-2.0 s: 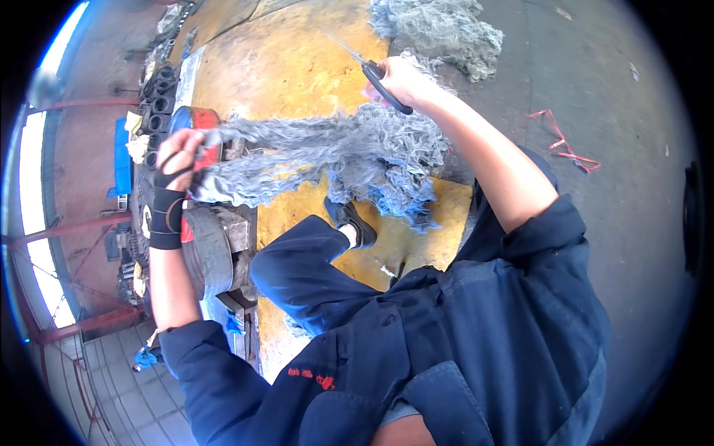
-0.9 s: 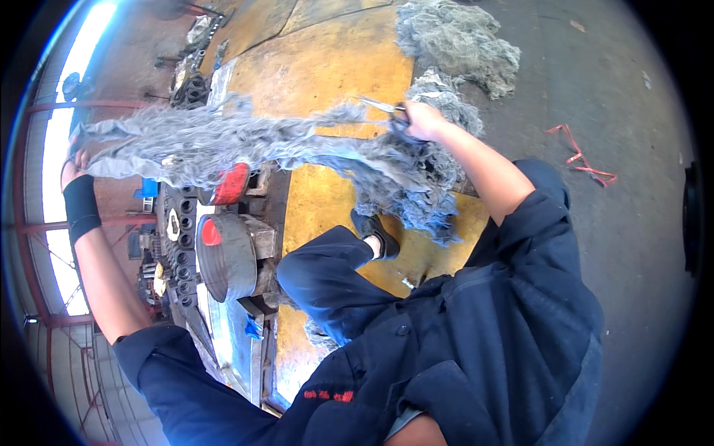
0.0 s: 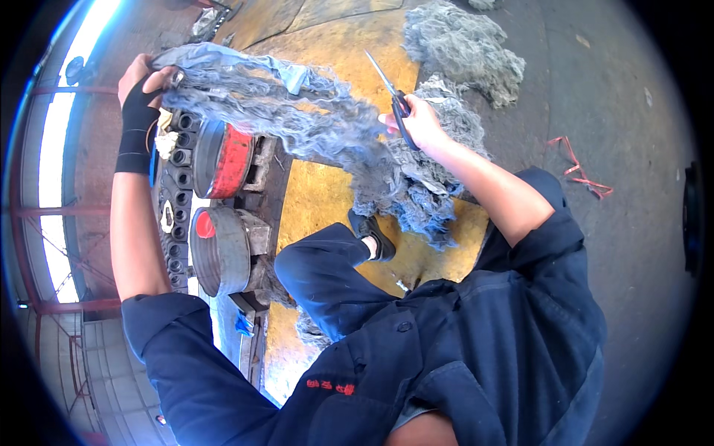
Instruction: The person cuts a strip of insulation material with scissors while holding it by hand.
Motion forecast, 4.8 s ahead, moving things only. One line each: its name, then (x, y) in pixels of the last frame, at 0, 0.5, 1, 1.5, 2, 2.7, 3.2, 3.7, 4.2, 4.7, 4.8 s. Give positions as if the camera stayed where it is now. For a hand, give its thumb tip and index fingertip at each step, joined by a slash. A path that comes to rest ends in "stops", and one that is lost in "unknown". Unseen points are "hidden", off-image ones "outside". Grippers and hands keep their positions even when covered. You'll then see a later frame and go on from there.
black-handled scissors: (397, 100) (389, 101) (374, 151) (452, 110) (491, 71) (525, 57) (556, 53) (566, 53) (571, 59) (534, 41) (529, 36)
frayed grey-blue insulation material: (329, 128) (348, 140) (304, 145) (357, 145) (415, 134) (417, 128) (432, 136) (449, 133) (450, 138) (411, 135) (413, 133)
left hand: (169, 65)/(157, 59) (168, 38)/(174, 48) (97, 86)/(105, 78) (154, 148)/(159, 139) (251, 139)/(256, 138) (251, 147)/(252, 141) (350, 164)/(353, 166) (386, 151)/(386, 132) (385, 153)/(387, 146) (219, 119)/(208, 115) (199, 116)/(185, 117)
right hand: (380, 118)/(395, 113) (384, 113)/(391, 112) (380, 171)/(375, 164) (425, 119)/(434, 107) (476, 79)/(484, 76) (503, 61)/(512, 57) (533, 47)/(540, 52) (546, 51)/(551, 52) (551, 56)/(558, 56) (511, 34)/(514, 36) (504, 33)/(509, 32)

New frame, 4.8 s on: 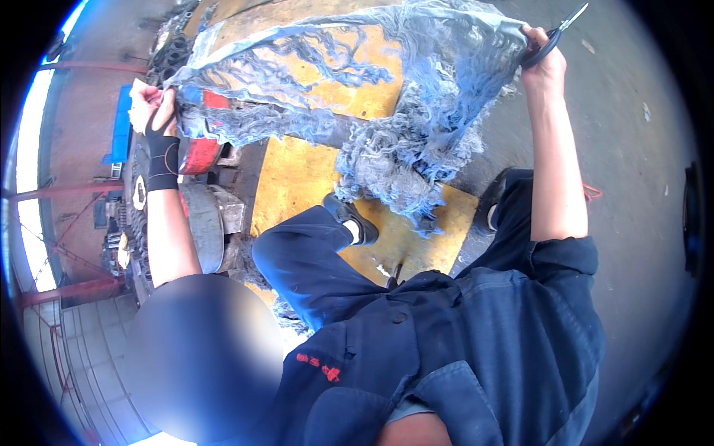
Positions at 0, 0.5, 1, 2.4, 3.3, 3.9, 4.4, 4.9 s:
black-handled scissors: (553, 36) (494, 21) (499, 30) (376, 115) (370, 117) (379, 150) (360, 156) (355, 154)
frayed grey-blue insulation material: (418, 117) (411, 126) (416, 127) (382, 156) (392, 138) (385, 131) stops
left hand: (171, 87)/(156, 87) (245, 104)/(244, 92) (336, 147)/(339, 139) (324, 130)/(333, 137) (327, 107)/(340, 105) (325, 132)/(328, 127) (331, 146)/(326, 136) (335, 145)/(335, 134)
right hand: (528, 28)/(533, 28) (478, 27)/(489, 20) (490, 18)/(496, 19) (359, 126)/(385, 141) (359, 129)/(369, 129) (366, 160)/(394, 171) (345, 155)/(373, 184) (340, 154)/(374, 181)

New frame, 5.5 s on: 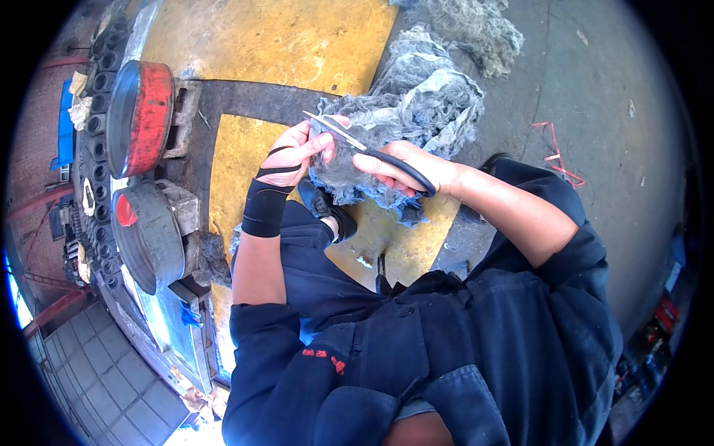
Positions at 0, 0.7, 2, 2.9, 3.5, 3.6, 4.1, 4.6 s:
black-handled scissors: (368, 152) (372, 143) (523, 20) (509, 45) (352, 220) (353, 236) (365, 226) (454, 81)
frayed grey-blue insulation material: (390, 125) (398, 123) (404, 143) (408, 162) (451, 154) (463, 155) (462, 152) (400, 165)
frayed grey insulation strip: hidden hidden (163, 239) (232, 339) hidden hidden hidden hidden
left hand: (330, 134)/(343, 120) (339, 129)/(344, 137) (75, 295)/(76, 290) (156, 358)/(159, 358) (332, 157)/(335, 155) (397, 177)/(402, 152) (396, 176)/(404, 155) (300, 86)/(304, 89)
right hand: (357, 157)/(397, 184) (365, 141)/(396, 176) (511, 21)/(513, 28) (487, 38)/(482, 31) (380, 235)/(374, 203) (385, 244)/(380, 222) (400, 241)/(392, 212) (447, 102)/(460, 95)

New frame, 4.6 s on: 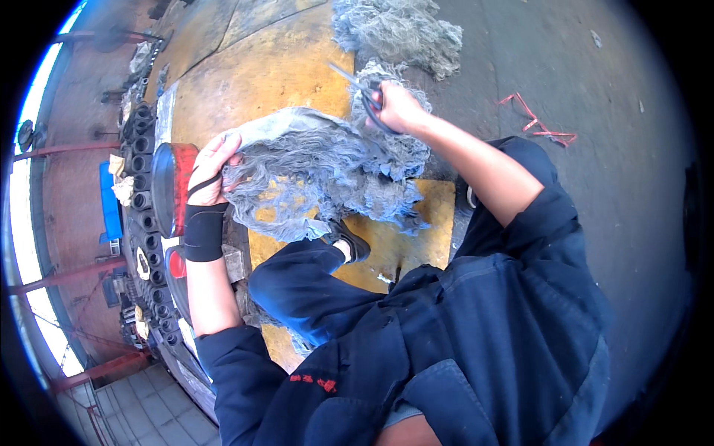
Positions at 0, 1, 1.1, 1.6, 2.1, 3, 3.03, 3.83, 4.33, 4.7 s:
black-handled scissors: (367, 95) (363, 95) (351, 64) (320, 45) (281, 26) (327, 85) (330, 85) (342, 77) (346, 80) (339, 117)
frayed grey-blue insulation material: (329, 167) (292, 199) (287, 197) (226, 154) (329, 172) (334, 178) (336, 176) (350, 163) (354, 165) (353, 175)
left hand: (235, 137)/(241, 138) (198, 205)/(203, 197) (193, 200)/(197, 194) (136, 175)/(145, 164) (282, 165)/(280, 161) (311, 170)/(308, 145) (313, 168)/(309, 145) (319, 154)/(327, 153) (322, 154)/(328, 155) (310, 154)/(317, 154)
right hand: (367, 113)/(379, 102) (355, 113)/(364, 104) (337, 85)/(348, 75) unknown

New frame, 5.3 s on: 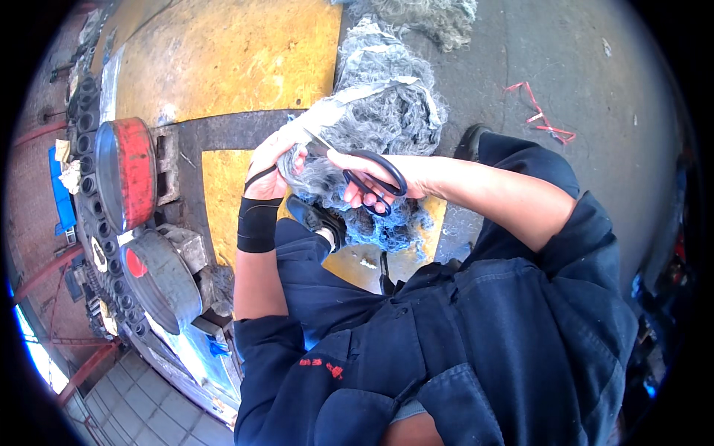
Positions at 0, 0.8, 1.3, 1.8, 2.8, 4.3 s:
black-handled scissors: (348, 163) (346, 151) (340, 148) (354, 72) (515, 13) (372, 72)
frayed grey-blue insulation material: (368, 139) (361, 131) (361, 130) (364, 166) (368, 168) (398, 202)
left hand: (290, 136)/(297, 132) (300, 139)/(302, 138) (304, 138)/(313, 124) (324, 146)/(331, 145) (98, 255)/(99, 248) (330, 186)/(264, 125)
right hand: (333, 152)/(355, 200) (329, 152)/(367, 182) (329, 152)/(368, 180) (335, 108)/(361, 117) (503, 10)/(499, 12) (373, 112)/(362, 93)

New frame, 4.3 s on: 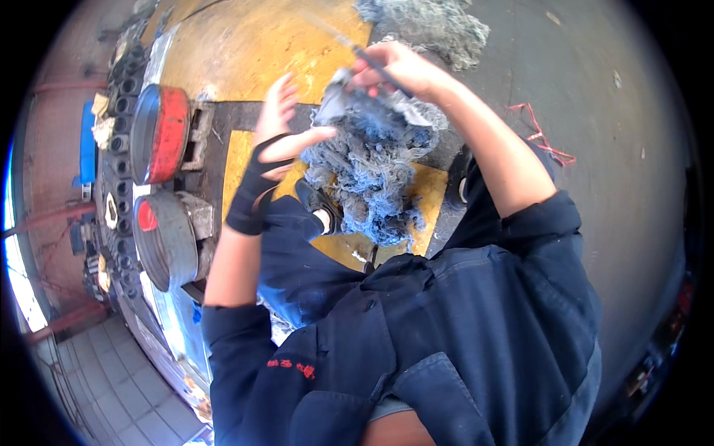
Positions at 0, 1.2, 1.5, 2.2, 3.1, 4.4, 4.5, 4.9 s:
black-handled scissors: (361, 56) (349, 101) (343, 86) (385, 8) (345, 86) (384, 106) (385, 100) (373, 82)
frayed grey-blue insulation material: (374, 156) (334, 151) (340, 150) (359, 141) (342, 142) (359, 162) (363, 165) (358, 169)
frayed grey insulation strip: hidden hidden hidden hidden (205, 86) (112, 209) (109, 242) (194, 331)
left hand: (321, 132)/(284, 85) (201, 68)/(201, 67) (171, 85)/(172, 86) (234, 121)/(225, 111) (155, 41)/(170, 54) (63, 229)/(72, 221) (65, 259)/(75, 250) (157, 333)/(158, 329)
right hand: (357, 80)/(356, 72) (348, 121)/(355, 114) (350, 103)/(352, 100) (361, 34)/(366, 28) (340, 114)/(342, 104) (375, 103)/(386, 104) (375, 98)/(387, 101) (365, 96)/(378, 93)

